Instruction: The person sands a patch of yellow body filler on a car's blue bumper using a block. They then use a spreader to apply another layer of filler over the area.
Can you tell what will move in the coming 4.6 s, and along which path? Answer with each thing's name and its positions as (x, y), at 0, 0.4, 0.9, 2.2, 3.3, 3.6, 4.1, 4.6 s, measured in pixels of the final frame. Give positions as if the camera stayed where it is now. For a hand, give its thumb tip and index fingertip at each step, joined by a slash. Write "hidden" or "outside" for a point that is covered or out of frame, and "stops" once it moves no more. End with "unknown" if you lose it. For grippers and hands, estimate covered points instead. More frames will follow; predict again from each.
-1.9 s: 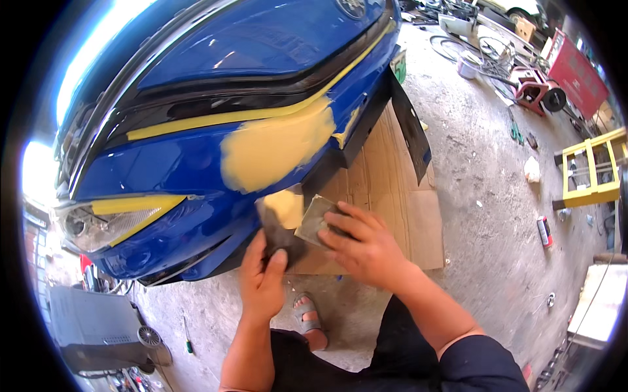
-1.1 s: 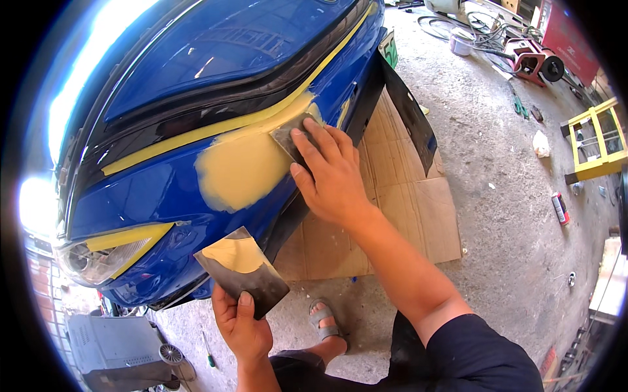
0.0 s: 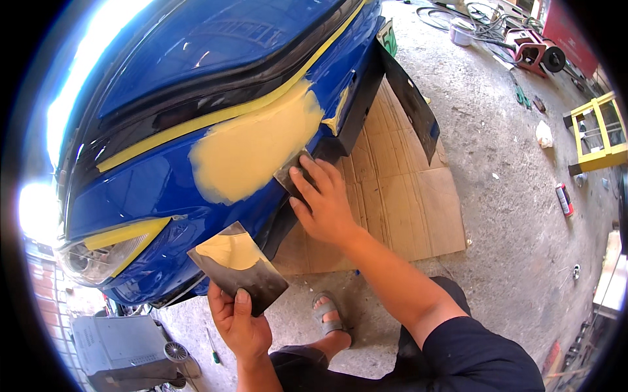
metal putty plate with yellow filler: (238, 268) (236, 268) (229, 269) (221, 268) (195, 287) (204, 274) (197, 282) (195, 285)
dark metal filler spreader: (296, 174) (281, 138) (286, 174) (304, 116) (277, 257) (311, 154) (253, 158) (251, 201)
left hand: (241, 294)/(222, 267) (239, 294)/(219, 266) (234, 295)/(210, 268) (222, 293)/(200, 267) (199, 309)/(176, 280) (206, 298)/(185, 273) (200, 306)/(180, 282) (199, 307)/(178, 283)
right hand: (298, 200)/(295, 172) (285, 171)/(284, 135) (285, 200)/(282, 170) (288, 136)/(310, 115) (293, 281)/(278, 252) (302, 181)/(319, 141) (236, 186)/(253, 143) (250, 229)/(255, 184)

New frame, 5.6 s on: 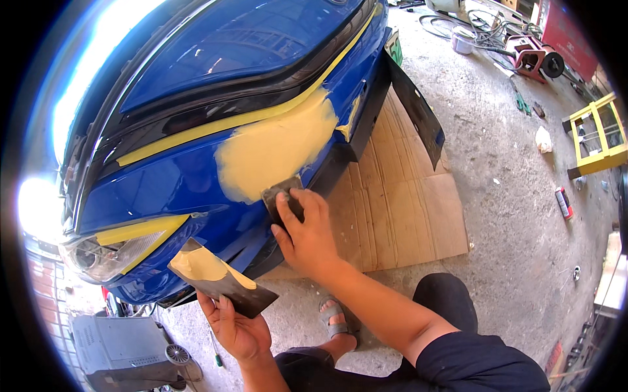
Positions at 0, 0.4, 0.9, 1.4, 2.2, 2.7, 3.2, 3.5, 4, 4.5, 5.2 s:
metal putty plate with yellow filler: (222, 278) (223, 279) (225, 279) (227, 279) (297, 251) (294, 247) (347, 258) (338, 269) (332, 241) (286, 227) (282, 315)
dark metal filler spreader: (285, 200) (331, 140) (296, 195) (314, 171) (379, 233) (400, 249) (397, 255) (387, 274) (400, 203) (384, 213) (323, 133)
left hand: (224, 301)/(202, 277) (222, 301)/(201, 277) (222, 302)/(203, 278) (227, 301)/(207, 276) (292, 270)/(284, 240) (299, 276)/(281, 240) (348, 283)/(351, 259) (329, 274)/(331, 244) (327, 263)/(316, 227) (301, 265)/(283, 231) (282, 329)/(271, 304)
right hand: (280, 228)/(281, 197) (322, 168)/(332, 135) (296, 222)/(293, 196) (316, 196)/(312, 169) (399, 248)/(380, 221) (409, 255)/(398, 225) (415, 260)/(409, 218) (428, 282)/(410, 287) (410, 247)/(409, 220) (387, 237)/(386, 216) (326, 167)/(329, 132)

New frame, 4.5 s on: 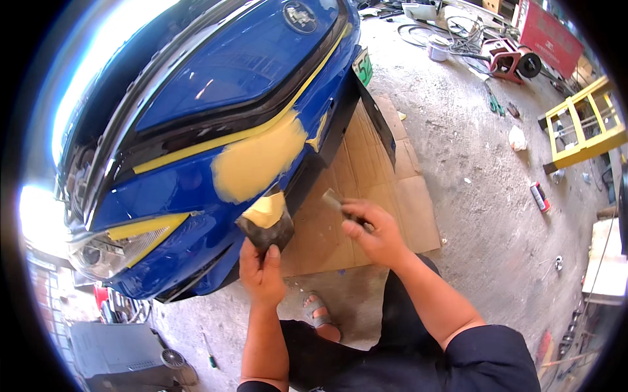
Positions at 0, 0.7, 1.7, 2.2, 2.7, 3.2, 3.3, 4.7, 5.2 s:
metal putty plate with yellow filler: (266, 220) (267, 302) (271, 297) (273, 297) (273, 296) (271, 296) (270, 296) (223, 252) (222, 255)
dark metal filler spreader: (343, 208) (294, 146) (293, 139) (294, 137) (290, 172) (287, 172) (285, 178) (301, 126) (279, 179)
left hand: (278, 250)/(263, 224) (267, 314)/(257, 293) (271, 311)/(262, 290) (272, 309)/(264, 290) (273, 309)/(264, 289) (272, 308)/(263, 289) (271, 308)/(263, 288) (227, 273)/(204, 247) (226, 273)/(203, 249)
right hand: (346, 227)/(345, 210) (298, 173)/(299, 145) (297, 165)/(297, 137) (296, 164)/(298, 136) (288, 195)/(293, 166) (283, 196)/(287, 167) (283, 201)/(287, 173) (296, 151)/(302, 124) (277, 205)/(277, 177)

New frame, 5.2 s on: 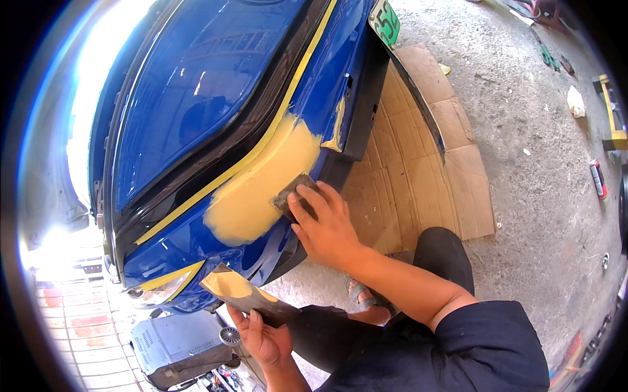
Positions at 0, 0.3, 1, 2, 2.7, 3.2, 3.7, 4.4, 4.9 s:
metal putty plate with yellow filler: (247, 295) (252, 289) (241, 296) (261, 270) (247, 270) (228, 285) (208, 285) (212, 278) (215, 280)
dark metal filler spreader: (297, 198) (304, 232) (310, 141) (313, 275) (331, 251) (334, 206) (306, 201) (320, 195) (324, 203)
left hand: (254, 315)/(229, 291) (259, 309)/(235, 285) (247, 318)/(222, 294) (269, 293)/(245, 266) (260, 297)/(225, 282) (237, 307)/(204, 291) (217, 306)/(186, 288) (219, 299)/(192, 280) (221, 301)/(192, 281)
right hand: (300, 227)/(293, 199) (310, 262)/(299, 233) (324, 179)/(317, 146) (344, 301)/(322, 283) (345, 276)/(331, 257) (339, 180)/(316, 193) (309, 177)/(295, 185) (325, 160)/(306, 179) (328, 181)/(314, 180)

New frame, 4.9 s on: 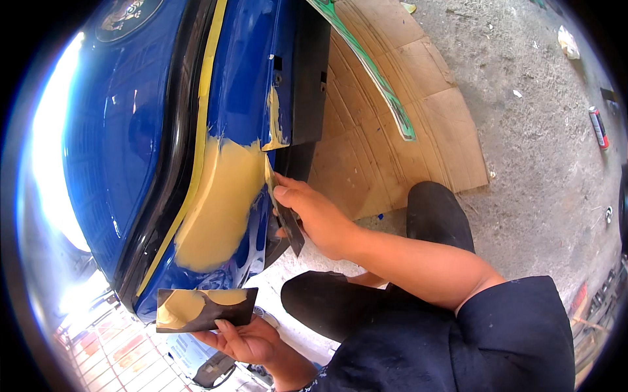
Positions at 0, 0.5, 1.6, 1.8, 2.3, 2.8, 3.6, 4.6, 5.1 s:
metal putty plate with yellow filler: (206, 310) (208, 312) (207, 313) (207, 312) (213, 301) (219, 289) (222, 300) (224, 307) (222, 306)
dark metal filler spreader: (284, 208) (260, 178) (244, 204) (246, 214) (252, 196) (257, 298) (282, 181) (294, 207) (282, 197)
right hand: (278, 189)/(270, 181) (255, 194)/(266, 165) (224, 190)/(245, 172) (233, 216)/(255, 178) (228, 181)/(245, 162) (299, 316)/(256, 278) (271, 143)/(262, 162) (291, 182)/(278, 185) (278, 160)/(265, 179)

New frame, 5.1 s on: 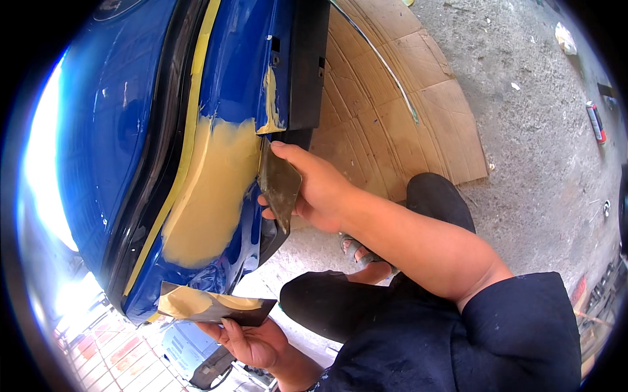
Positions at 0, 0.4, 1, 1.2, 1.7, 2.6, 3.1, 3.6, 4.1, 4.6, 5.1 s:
metal putty plate with yellow filler: (215, 305) (216, 303) (217, 307) (218, 306) (218, 307) (218, 309) (220, 311) (215, 318) (213, 323) (207, 327) (208, 330)
dark metal filler spreader: (279, 184) (270, 192) (255, 212) (271, 187) (251, 193) (252, 196) (284, 198) (246, 218) (251, 204) (280, 222) (243, 216)
left hand: (223, 325)/(192, 307) (225, 324)/(194, 306) (226, 325)/(194, 307) (226, 326)/(196, 308) (230, 326)/(196, 307) (230, 328)/(197, 312) (231, 329)/(197, 314) (228, 336)/(194, 320) (224, 341)/(191, 324) (217, 345)/(187, 329) (220, 348)/(189, 329)
right hand: (275, 143)/(260, 166) (261, 145)/(249, 169) (245, 211)/(254, 174) (262, 175)/(269, 156) (244, 206)/(261, 161) (243, 215)/(255, 167) (278, 168)/(264, 178) (243, 220)/(250, 191) (241, 204)/(243, 199) (269, 200)/(262, 203) (236, 213)/(242, 196)

